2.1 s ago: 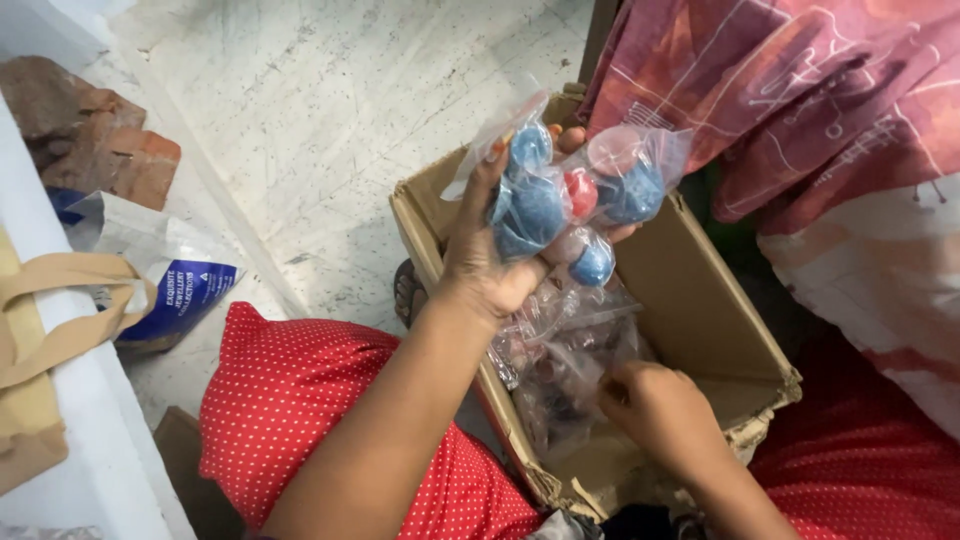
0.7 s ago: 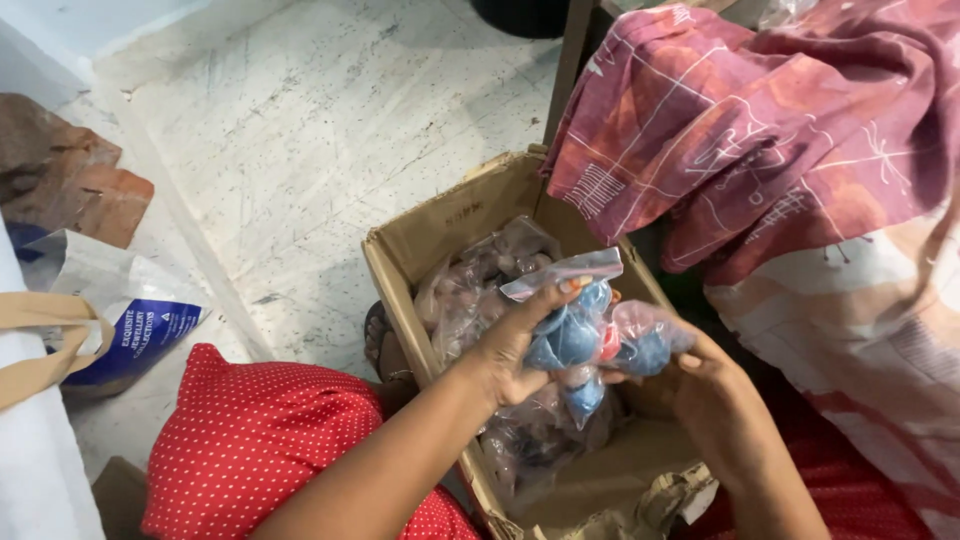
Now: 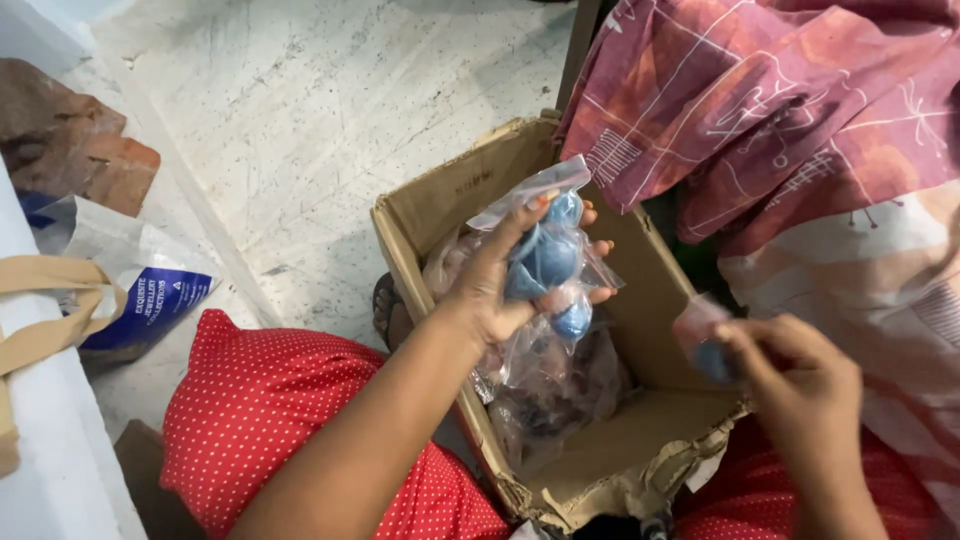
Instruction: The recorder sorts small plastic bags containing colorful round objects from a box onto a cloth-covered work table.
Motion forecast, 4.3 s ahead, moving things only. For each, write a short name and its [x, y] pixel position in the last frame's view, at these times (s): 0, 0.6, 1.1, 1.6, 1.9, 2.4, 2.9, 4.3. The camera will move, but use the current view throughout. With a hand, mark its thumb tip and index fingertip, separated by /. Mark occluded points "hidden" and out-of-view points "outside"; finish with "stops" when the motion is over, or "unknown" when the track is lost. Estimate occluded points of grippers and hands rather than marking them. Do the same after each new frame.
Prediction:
zip bag of large blue balls: [543, 252] [557, 254] [572, 261] [607, 336] [593, 312] [541, 267] [506, 220] [599, 347]
small bag with blue and red balls: [708, 342] [571, 420] [527, 414] stops
small bag with pink and blue balls: [567, 312] [577, 317] [582, 325] [581, 388] [588, 370] [611, 384] [639, 345] hidden
left hand: [537, 208]/[578, 202] [550, 205]/[587, 202] [563, 213]/[600, 211] [631, 297]/[650, 303] [617, 278]/[629, 289] [556, 233]/[562, 251] [505, 182]/[513, 199] [610, 391]/[612, 374]
right hand: [738, 329]/[741, 327] [597, 420]/[596, 406] [566, 474]/[550, 445] [636, 352]/[630, 330] [645, 357]/[639, 350] [625, 414]/[637, 410] [638, 377]/[641, 364] [617, 356]/[602, 333]

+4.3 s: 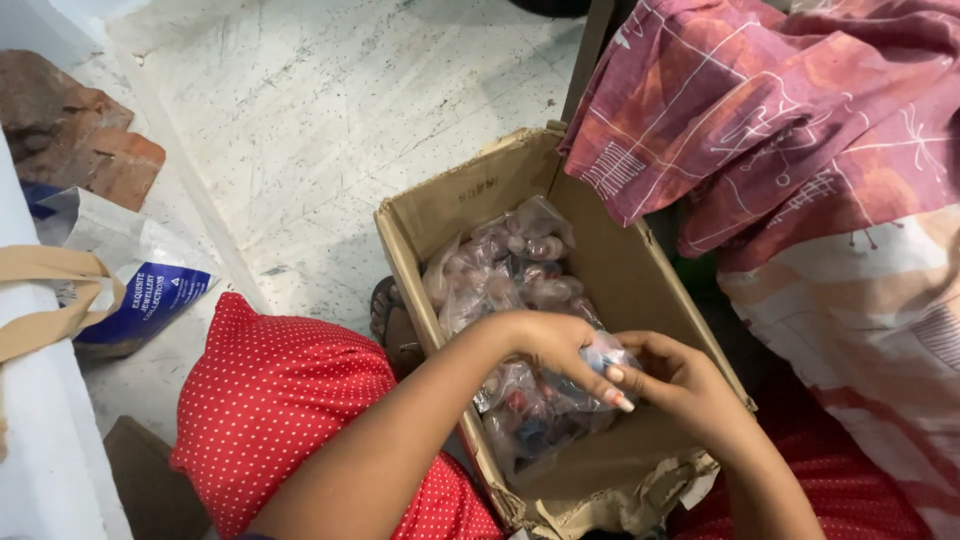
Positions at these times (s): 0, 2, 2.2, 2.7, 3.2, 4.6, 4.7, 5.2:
left hand: [611, 403]/[612, 386] outside outside outside outside outside outside outside
right hand: [619, 368]/[604, 345] outside outside outside outside outside outside outside

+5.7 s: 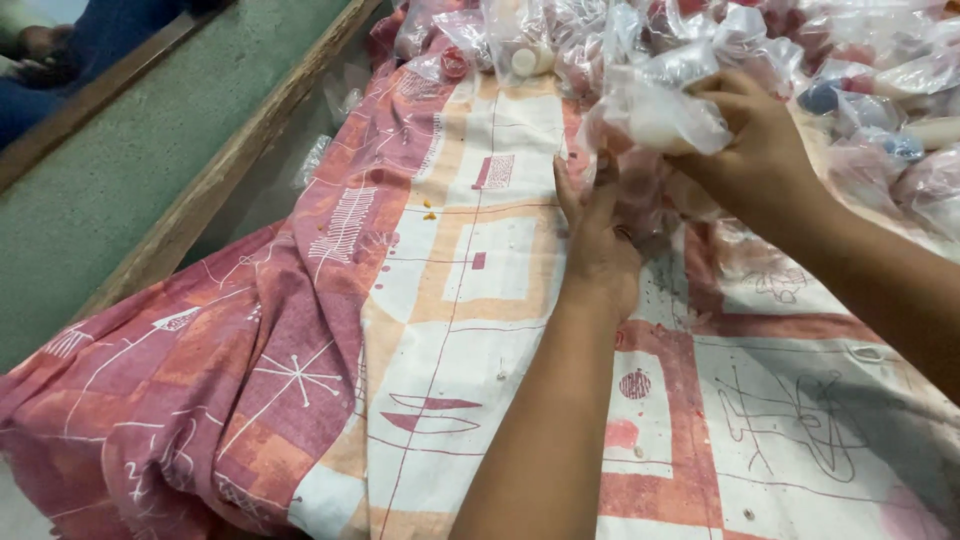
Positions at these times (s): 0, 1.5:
bunch of clear bags with pale round objects: [660, 123] [640, 158]
left hand: [615, 163]/[558, 168] [686, 177]/[635, 137]
right hand: [654, 154]/[658, 121] [640, 224]/[642, 171]

